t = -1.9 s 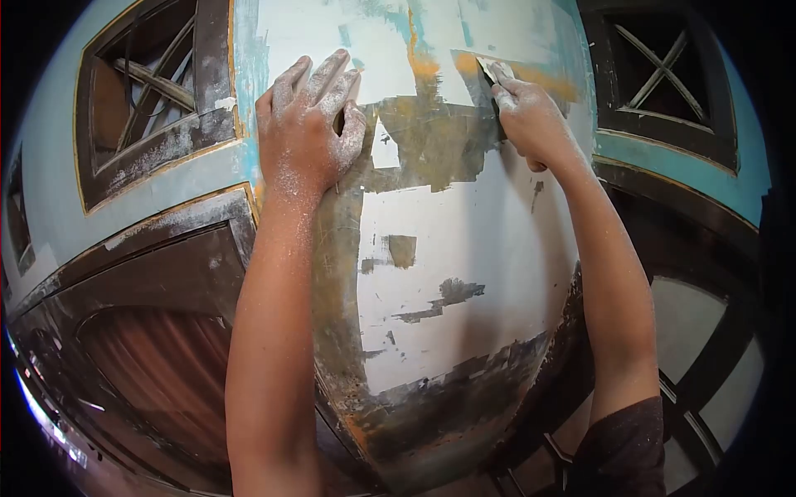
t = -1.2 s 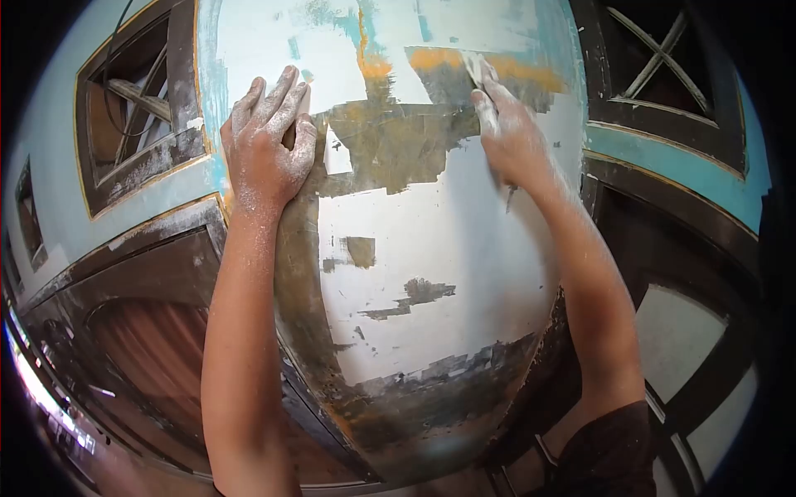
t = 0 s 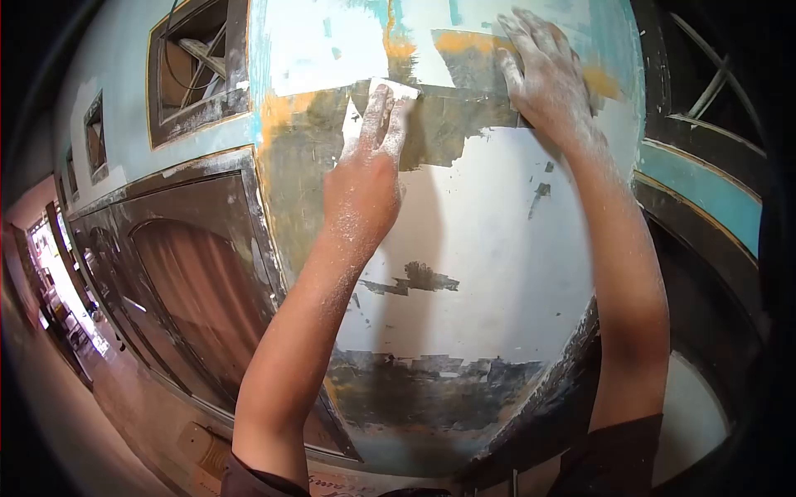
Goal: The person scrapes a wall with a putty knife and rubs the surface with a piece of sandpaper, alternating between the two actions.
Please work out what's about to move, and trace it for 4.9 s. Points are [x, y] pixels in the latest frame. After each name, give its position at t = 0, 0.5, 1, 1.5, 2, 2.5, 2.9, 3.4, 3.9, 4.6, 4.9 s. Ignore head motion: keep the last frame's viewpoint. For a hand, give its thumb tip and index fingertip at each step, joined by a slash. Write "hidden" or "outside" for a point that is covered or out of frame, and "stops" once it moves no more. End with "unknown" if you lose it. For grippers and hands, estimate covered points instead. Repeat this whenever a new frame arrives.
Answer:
putty knife with yellow handle: [391, 106] [391, 103] [392, 98] [392, 81] [394, 77] [395, 76] [396, 64] [396, 59] [397, 59] [394, 50] [394, 47]
left hand: [371, 174]/[396, 103] [387, 170]/[401, 101] [387, 159]/[401, 95] [385, 144]/[401, 81] [388, 133]/[404, 73] [390, 135]/[403, 73] [393, 126]/[400, 73] [401, 113]/[398, 118] [398, 109]/[395, 113] [399, 95]/[392, 97] [395, 93]/[391, 94]
right hand: [510, 46]/[513, 24] [499, 54]/[501, 19] [502, 61]/[499, 21] [501, 52]/[496, 15] [507, 58]/[505, 21] stops

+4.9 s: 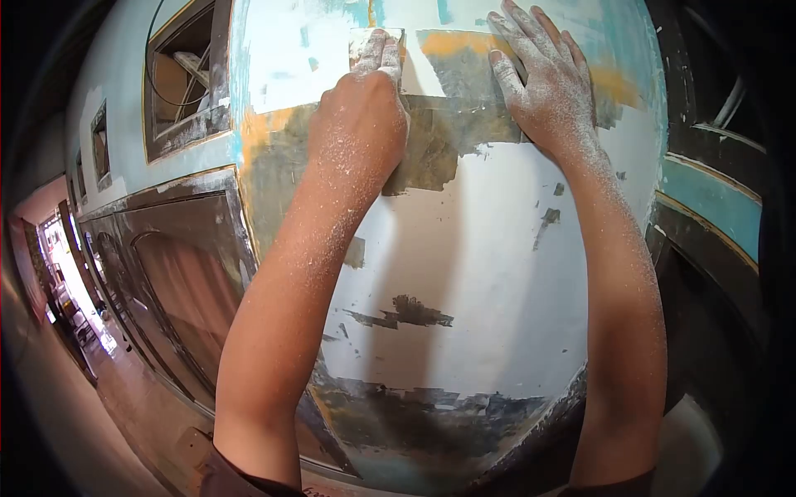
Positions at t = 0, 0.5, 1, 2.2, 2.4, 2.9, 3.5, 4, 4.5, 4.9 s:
putty knife with yellow handle: [376, 53] [377, 59] [366, 86] [377, 104] [378, 96] [379, 83] [379, 76] [382, 60] [383, 52] [381, 85]
left hand: [377, 106]/[375, 107] [384, 115]/[381, 118] [362, 149]/[375, 79] [372, 169]/[391, 100] [372, 164]/[392, 96] [369, 155]/[384, 104] [385, 138]/[381, 134] [389, 115]/[386, 119] [389, 103]/[384, 105] [378, 147]/[388, 106]

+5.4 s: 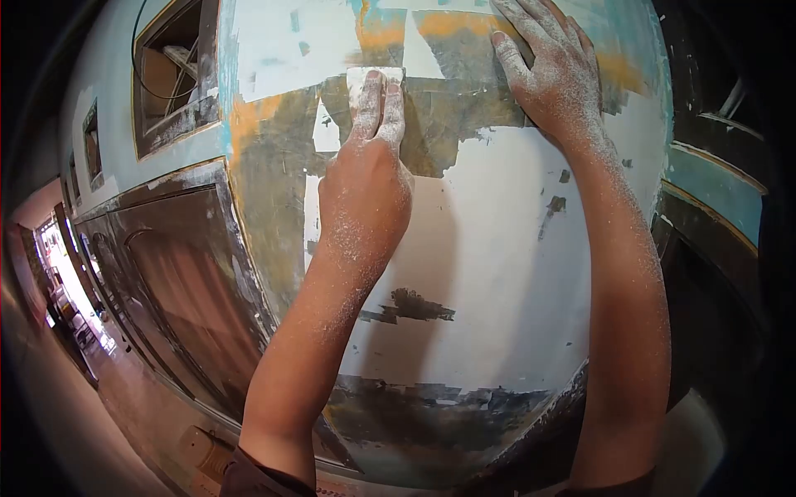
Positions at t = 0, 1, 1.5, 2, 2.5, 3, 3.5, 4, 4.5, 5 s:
putty knife with yellow handle: [374, 92] [378, 70] [379, 63] [378, 51] [378, 39] [375, 53] [377, 98] [379, 82] [379, 66] [380, 58]
left hand: [375, 163]/[392, 90] [374, 137]/[394, 71] [373, 131]/[394, 64] [385, 111]/[380, 109] [382, 93]/[378, 90] [377, 110]/[387, 60] [375, 172]/[396, 97] [373, 151]/[393, 79] [372, 135]/[391, 73] [387, 110]/[390, 91]

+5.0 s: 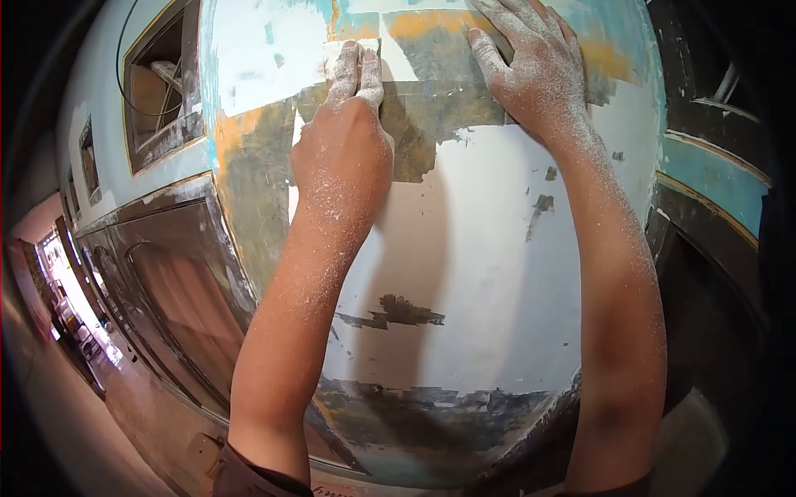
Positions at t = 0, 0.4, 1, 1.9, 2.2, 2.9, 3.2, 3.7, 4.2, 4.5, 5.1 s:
putty knife with yellow handle: [352, 65] [352, 53] [351, 43] [435, 112] [489, 124] [460, 102] [462, 98] [459, 92] [450, 79] [446, 73] [440, 62]
left hand: [361, 117]/[365, 97] [357, 112]/[354, 112] [359, 94]/[354, 97] [438, 123]/[404, 77] [456, 143]/[474, 121] [288, 122]/[294, 85] [288, 125]/[293, 87] unknown
right hand: [488, 40]/outside [486, 39]/outside [488, 40]/outside [453, 139]/[472, 121] [484, 147]/[503, 101] [455, 133]/[455, 125] [452, 133]/[453, 102] [451, 125]/[452, 92] [444, 108]/[444, 77] [441, 100]/[445, 91] [433, 83]/[439, 74]

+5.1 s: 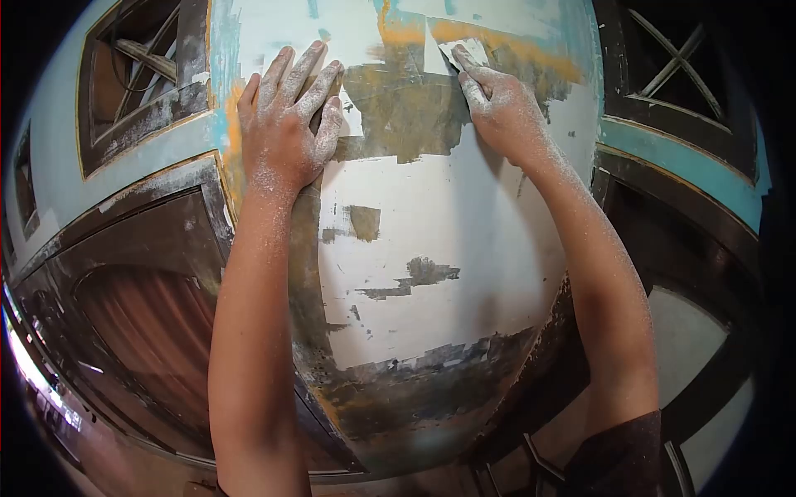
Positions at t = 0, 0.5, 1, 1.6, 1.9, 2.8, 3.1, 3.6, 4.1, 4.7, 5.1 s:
putty knife with yellow handle: [469, 65] [462, 54] [460, 50] [479, 78] [481, 97] [473, 85] [468, 75] [465, 68] [460, 56] [455, 51] [456, 51]
right hand: [467, 80]/[461, 72] [463, 71]/[456, 63] [458, 67]/[449, 44] [477, 95]/[468, 71] [477, 117]/[470, 88] [466, 100]/[463, 83] [463, 93]/[459, 77] [460, 82]/[457, 75] [456, 71]/[451, 52] [450, 63]/[448, 56] [445, 66]/[443, 65]

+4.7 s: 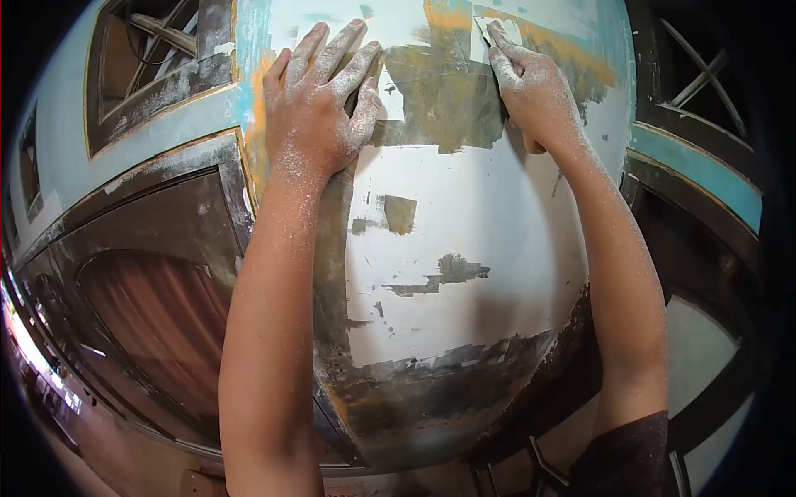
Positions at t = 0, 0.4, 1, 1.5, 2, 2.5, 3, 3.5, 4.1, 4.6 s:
putty knife with yellow handle: [501, 42] [501, 42] [507, 47] [519, 91] [516, 87] [513, 72] [508, 60] [506, 54] [504, 48] [511, 53]
right hand: [498, 54]/[492, 47] [490, 56]/[485, 55] [501, 61]/[494, 56] [511, 105]/[507, 87] [507, 101]/[505, 76] [505, 84]/[500, 79] [503, 75]/[498, 57] [500, 68]/[497, 62] [499, 59]/[494, 47] [505, 69]/[500, 55]

